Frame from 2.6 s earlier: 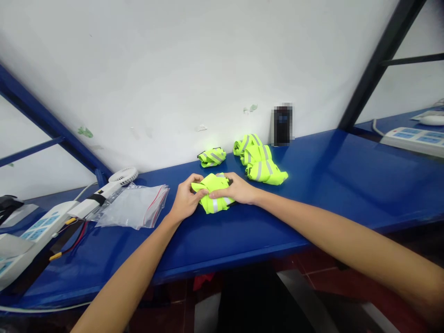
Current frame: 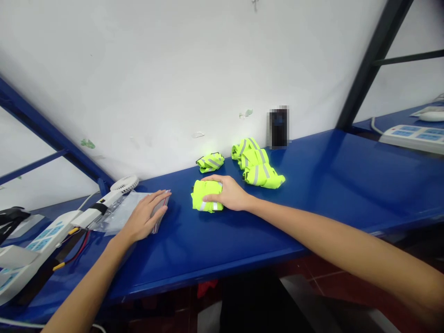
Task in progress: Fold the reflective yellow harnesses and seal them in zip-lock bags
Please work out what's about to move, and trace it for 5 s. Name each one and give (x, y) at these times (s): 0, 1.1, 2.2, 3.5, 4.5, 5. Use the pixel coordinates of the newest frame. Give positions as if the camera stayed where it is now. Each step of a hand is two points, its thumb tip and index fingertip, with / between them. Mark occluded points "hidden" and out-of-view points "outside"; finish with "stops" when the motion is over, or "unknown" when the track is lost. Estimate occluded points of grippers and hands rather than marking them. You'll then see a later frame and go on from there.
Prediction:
yellow reflective harness: (207, 195) (215, 177) (217, 189) (220, 189) (215, 186) (219, 185)
clear zip-lock bag: (132, 212) (170, 194) (168, 179) (181, 184) (177, 185) (182, 187)
left hand: (164, 209)/(171, 195) (199, 196)/(198, 198) (202, 188)/(204, 189) (207, 196)/(210, 175) (209, 192)/(205, 170) (216, 197)/(209, 169)
right hand: (203, 200)/(200, 183) (213, 185)/(209, 167) (211, 186)/(212, 175) (215, 178)/(214, 178) (212, 178)/(211, 169) (214, 177)/(213, 171)

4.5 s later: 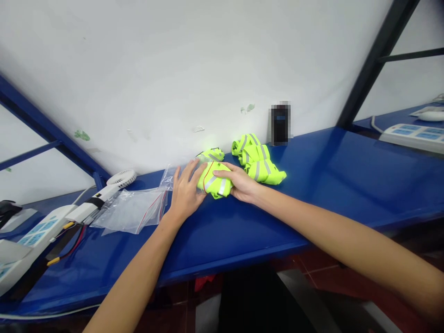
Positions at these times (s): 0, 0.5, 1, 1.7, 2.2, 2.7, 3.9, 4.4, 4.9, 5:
clear zip-lock bag: (178, 179) (182, 181) (184, 181) (185, 183) (186, 175) (186, 181) (192, 190) stops
left hand: (209, 187)/(206, 165) (216, 193)/(210, 164) (212, 198)/(211, 168) (215, 191)/(211, 166) (212, 188)/(207, 161) (215, 193)/(213, 169) (226, 202)/(216, 168) (225, 204)/(215, 166) (226, 200)/(221, 168) (223, 199)/(217, 167)
right hand: (213, 172)/(212, 163) (215, 172)/(214, 166) (211, 181)/(212, 173) (213, 175)/(213, 171) (217, 168)/(216, 164) (213, 177)/(213, 170) (213, 180)/(219, 163) (218, 174)/(212, 172) stops

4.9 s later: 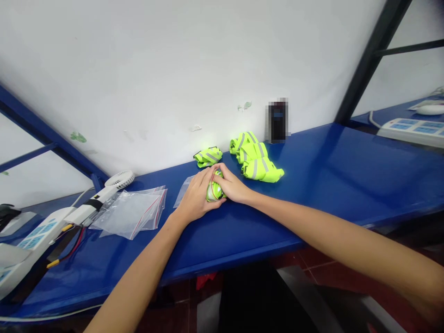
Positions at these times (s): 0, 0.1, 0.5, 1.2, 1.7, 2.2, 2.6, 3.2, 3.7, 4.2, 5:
yellow reflective harness: (214, 188) (213, 186) (207, 186) (202, 190) (204, 218) (204, 218) (206, 221) (209, 220) stops
clear zip-lock bag: (191, 190) (191, 190) (201, 189) (207, 189) (206, 215) (204, 217) (204, 218) (209, 218) stops
left hand: (224, 199)/(218, 167) (221, 198)/(215, 166) (216, 195)/(212, 169) (204, 193)/(203, 166) (202, 186)/(207, 176) (201, 195)/(208, 194) (208, 197)/(208, 181) (202, 192)/(203, 188) (205, 190)/(208, 190) stops
right hand: (212, 175)/(210, 170) (213, 176)/(208, 170) (208, 184)/(207, 171) (207, 188)/(212, 187) (214, 186)/(212, 178) (214, 184)/(213, 185) (216, 198)/(216, 186) (214, 187)/(212, 184) (218, 186)/(215, 187) (219, 188)/(213, 188) (222, 189)/(216, 189)

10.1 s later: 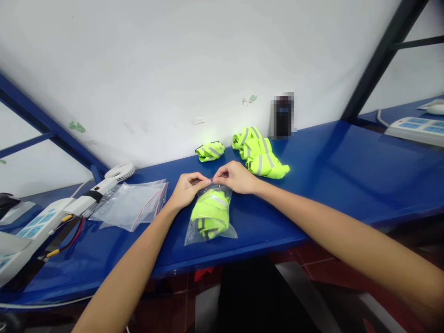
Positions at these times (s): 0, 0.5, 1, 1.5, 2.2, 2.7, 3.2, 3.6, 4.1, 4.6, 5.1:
left hand: (211, 182)/(209, 184) (212, 183)/(210, 182) (212, 184)/(210, 182) (208, 179)/(209, 181) (203, 183)/(200, 186) (206, 183)/(203, 185) (210, 184)/(209, 184) stops

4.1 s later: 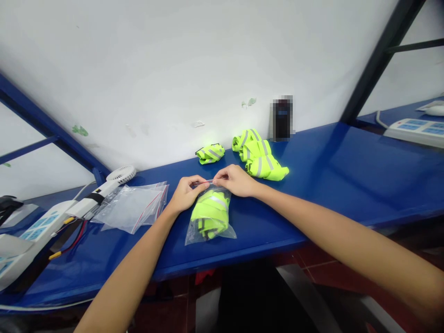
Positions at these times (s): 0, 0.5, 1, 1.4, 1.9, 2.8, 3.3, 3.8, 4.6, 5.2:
yellow reflective harness: (210, 215) (211, 214) (211, 213) (211, 214) (211, 214) (207, 208) (208, 207) (158, 178) (160, 165) (160, 165)
clear zip-lock bag: (210, 213) (211, 212) (211, 212) (211, 213) (211, 213) (208, 206) (208, 204) (157, 170) (164, 163) (164, 163)
yellow reflective harness: (210, 154) (210, 154) (210, 154) (210, 154) (210, 154) (210, 154) (210, 154) (210, 155) (209, 157) (210, 185)
left hand: (210, 184)/(210, 186) (211, 185)/(210, 186) (211, 184)/(210, 185) (212, 185)/(211, 185) (211, 184)/(211, 186) (203, 177)/(195, 184) (201, 175)/(196, 182) unknown
right hand: (216, 182)/(213, 186) (215, 182)/(214, 187) (213, 182)/(211, 184) (216, 184)/(214, 186) (214, 184)/(213, 186) (215, 174)/(231, 176) (212, 168)/(229, 175) (155, 127)/(170, 143) (209, 156)/(202, 156) (223, 185)/(203, 176)

